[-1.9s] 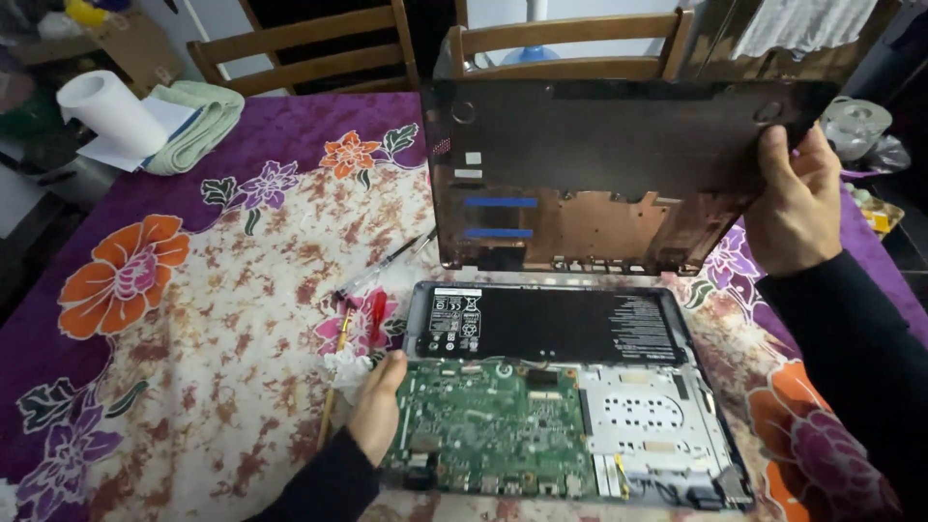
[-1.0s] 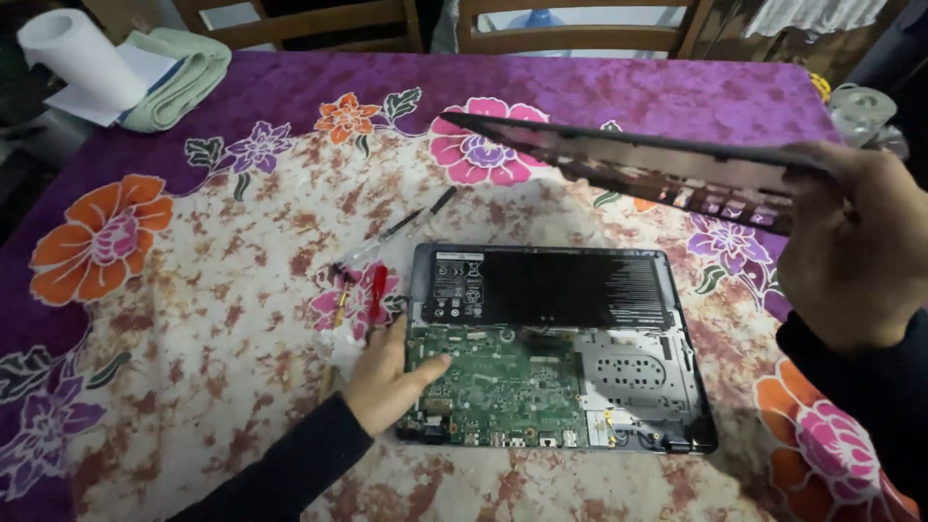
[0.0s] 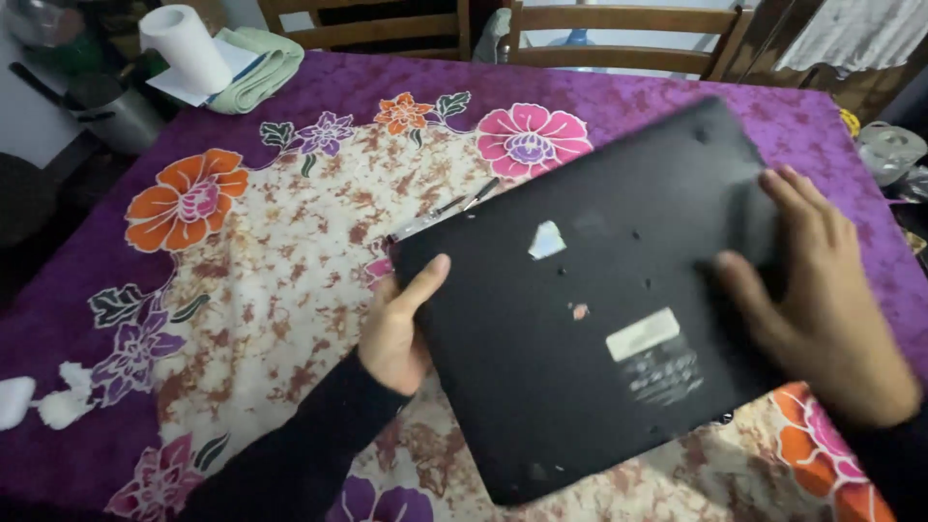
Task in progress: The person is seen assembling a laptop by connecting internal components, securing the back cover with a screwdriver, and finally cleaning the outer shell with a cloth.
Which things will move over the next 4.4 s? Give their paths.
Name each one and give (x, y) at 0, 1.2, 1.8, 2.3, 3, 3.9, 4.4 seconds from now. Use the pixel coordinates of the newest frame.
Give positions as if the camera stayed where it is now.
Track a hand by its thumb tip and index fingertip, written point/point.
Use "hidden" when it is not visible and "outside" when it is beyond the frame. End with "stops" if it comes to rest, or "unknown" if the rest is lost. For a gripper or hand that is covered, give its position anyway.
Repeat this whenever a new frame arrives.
black laptop back cover: (594, 297) (582, 323) (579, 328) (579, 317) (575, 309) stops
blue Acer laptop: (581, 329) (581, 329) (581, 329) (576, 322) (575, 311) stops
crumpled white tissue: (397, 304) (397, 304) (397, 304) (397, 304) (397, 304) (473, 331) (470, 350)
left hand: (447, 260)/(459, 249) (465, 260)/(462, 230) (459, 261)/(448, 224) (489, 403)/(478, 315) (492, 385)/(494, 347) (518, 398)/(525, 389) (522, 414)/(536, 391)
right hand: (725, 269)/(768, 177) (696, 313)/(698, 297) (694, 319)/(697, 287) (696, 434)/(697, 347) (690, 399)/(672, 355) (476, 387)/(451, 373) (486, 383)/(472, 372)

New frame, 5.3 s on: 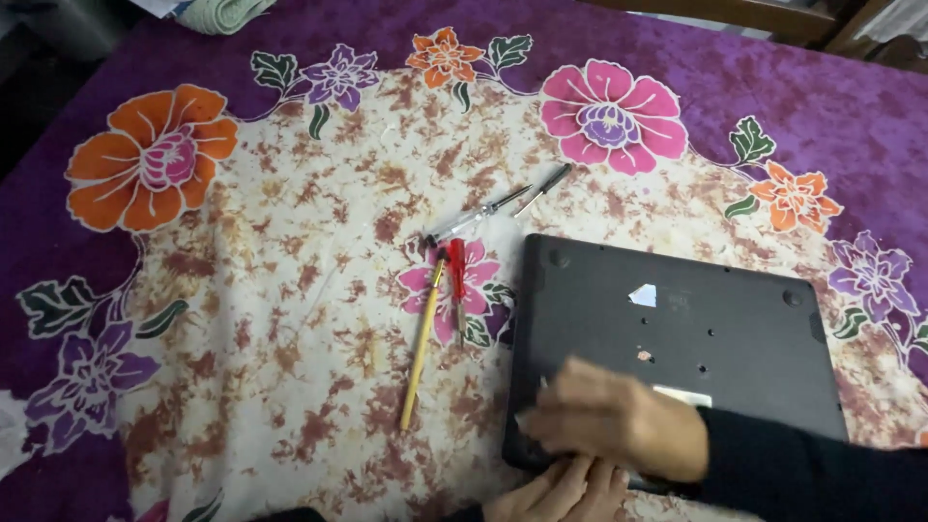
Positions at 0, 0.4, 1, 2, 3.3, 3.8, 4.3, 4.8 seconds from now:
crumpled white tissue: (534, 406) (622, 262) (647, 446) (717, 439) (808, 275) (778, 246) (533, 224) (576, 233)
left hand: (624, 505)/(621, 459) (611, 490)/(625, 471) (619, 504)/(624, 473) (594, 518)/(601, 478) (605, 495)/(619, 453) (595, 473)/(617, 463) (593, 507)/(609, 469) (570, 495)/(602, 469)
right hand: (541, 443)/(522, 423) (643, 238)/(626, 258) (671, 480)/(635, 463) (751, 466)/(695, 439) (805, 281)/(792, 274) (778, 250)/(771, 238) (539, 234)/(521, 225) (580, 241)/(566, 227)

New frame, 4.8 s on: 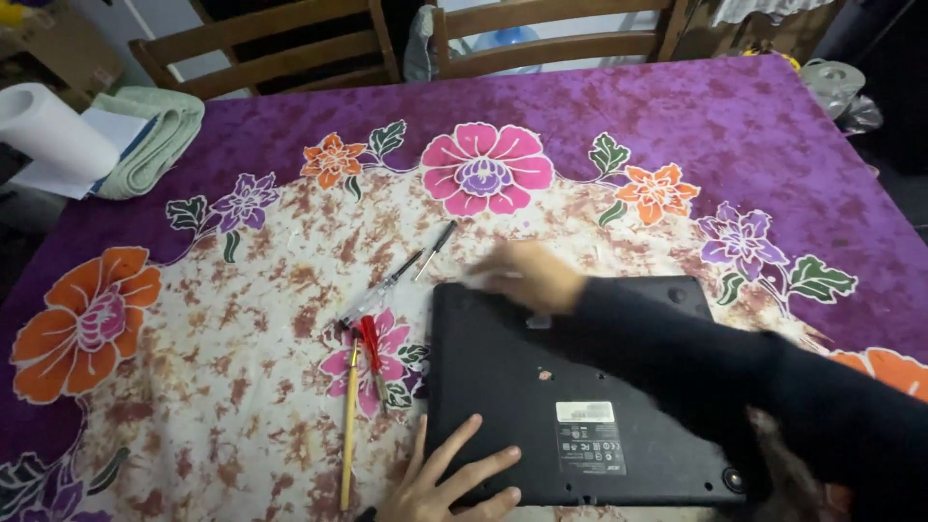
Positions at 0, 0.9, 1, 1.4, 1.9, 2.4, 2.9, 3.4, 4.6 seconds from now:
crumpled white tissue: (476, 276) (500, 284) (598, 278) (455, 323) (557, 491) (664, 494) (669, 461) (625, 470) (528, 376)
left hand: outside/(521, 490) outside/(526, 495) outside/(528, 495) (496, 520)/(512, 475) (503, 434)/(533, 396) (504, 431)/(538, 400) (500, 430)/(534, 396) (503, 428)/(535, 396) (514, 455)/(486, 335)
right hand: (482, 281)/(467, 272) (506, 287)/(496, 283) (602, 283)/(585, 277) (451, 329)/(449, 328) outside/(558, 508) outside (708, 498)/(681, 468) (637, 493)/(619, 467) (534, 382)/(544, 374)

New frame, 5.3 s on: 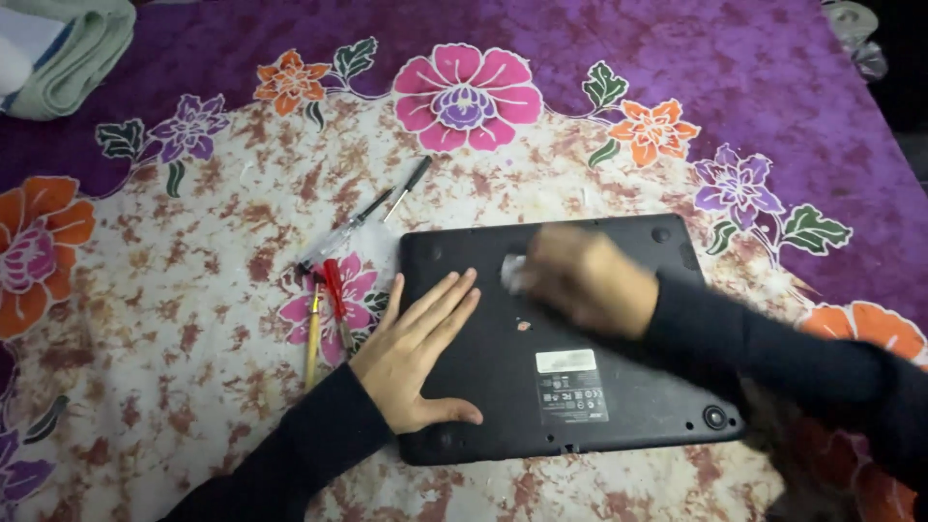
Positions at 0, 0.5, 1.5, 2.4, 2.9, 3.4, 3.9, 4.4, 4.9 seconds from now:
black laptop back cover: (563, 336) (563, 336) (563, 336) (563, 336) (563, 336) (563, 336) (552, 327) (551, 329) (650, 274)
blue Acer laptop: (563, 339) (563, 339) (563, 339) (563, 339) (563, 339) (563, 339) (553, 330) (550, 332) (650, 247)
crumpled white tissue: (515, 273) (639, 246) (557, 261) (625, 255) (582, 410) (491, 435) (703, 286) (718, 276) (865, 189)
left hand: (484, 424)/(477, 292) (478, 412)/(476, 291) (479, 408)/(478, 288) (479, 407)/(477, 288) (475, 391)/(476, 291) (452, 374)/(476, 290) (439, 327)/(383, 245) (409, 267)/(389, 246) (339, 290)/(314, 248)
right hand: (518, 282)/(524, 284) (653, 257)/(646, 260) (571, 282)/(564, 274) (639, 269)/(626, 275) (628, 442)/(588, 421) (529, 440)/(508, 432) (702, 308)/(704, 281) (689, 284)/(711, 300) (845, 283)/(844, 220)

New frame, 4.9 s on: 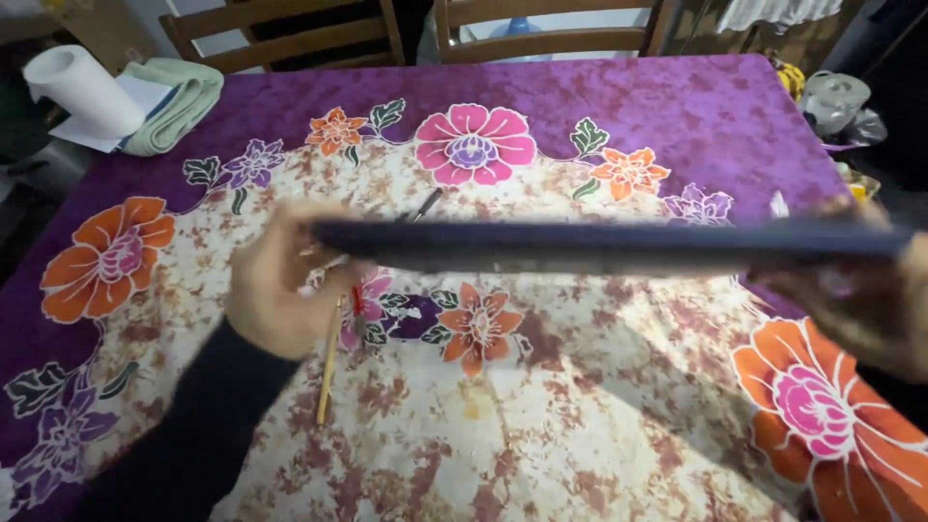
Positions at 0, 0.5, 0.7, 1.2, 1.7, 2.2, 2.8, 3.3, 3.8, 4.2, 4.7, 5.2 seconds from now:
blue Acer laptop: (602, 244) (553, 332) (554, 330) (541, 326) stops
crumpled white tissue: (779, 207) (692, 334) (691, 327) (673, 321) (595, 331) (476, 354) (416, 378) (420, 365) (555, 352) (509, 365) (669, 274) (658, 257)
left hand: (364, 266)/(350, 230) (403, 379)/(403, 395) (415, 391)/(412, 400) (422, 388)/(422, 393) (505, 438)/(512, 423) (505, 430)/(524, 421) (512, 434)/(528, 424) (510, 434)/(529, 426) (519, 446)/(531, 429) (521, 449)/(525, 424) (533, 455)/(573, 367) (540, 453)/(574, 372)
right hand: (772, 283)/(767, 233) (709, 368)/(713, 372) (691, 376)/(702, 375) (668, 350)/(678, 352) (601, 408)/(570, 355) (488, 363)/(462, 336) (428, 371)/(408, 361) (432, 370)/(416, 364) (576, 372)/(548, 364) (528, 391)/(510, 380) (669, 284)/(668, 288) (657, 265)/(659, 264)

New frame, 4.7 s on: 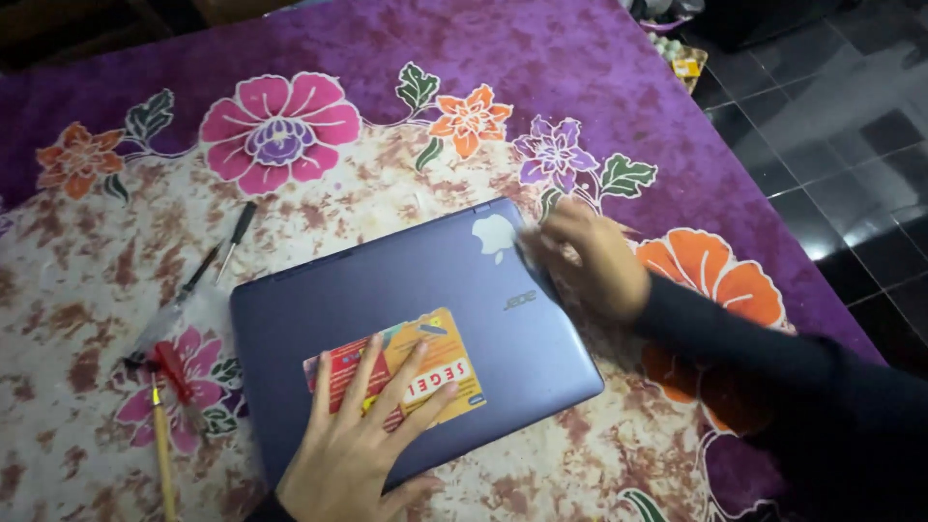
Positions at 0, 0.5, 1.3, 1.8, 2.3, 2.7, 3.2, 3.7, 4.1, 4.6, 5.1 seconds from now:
crumpled white tissue: (531, 239) (516, 222) (472, 213) (354, 252) (287, 272) (261, 288) (486, 379) (383, 410) (253, 458) (220, 424) (216, 438)
left hand: (446, 485)/(456, 386) (451, 484)/(459, 390) (454, 488)/(457, 386) (453, 486)/(455, 390) (455, 484)/(455, 390) (454, 486)/(457, 390) (451, 485)/(454, 392) outside/(433, 497) (413, 515)/(427, 509) (400, 513)/outside outside
right hand: (533, 250)/(533, 255) (517, 231)/(519, 229) (475, 220)/(455, 214) (355, 252)/(337, 249) (288, 272)/(270, 269) (253, 284)/(248, 283) (518, 394)/(491, 382) (400, 405)/(380, 396) (277, 473)/(266, 460) (242, 480)/(236, 483) (354, 491)/(285, 454)

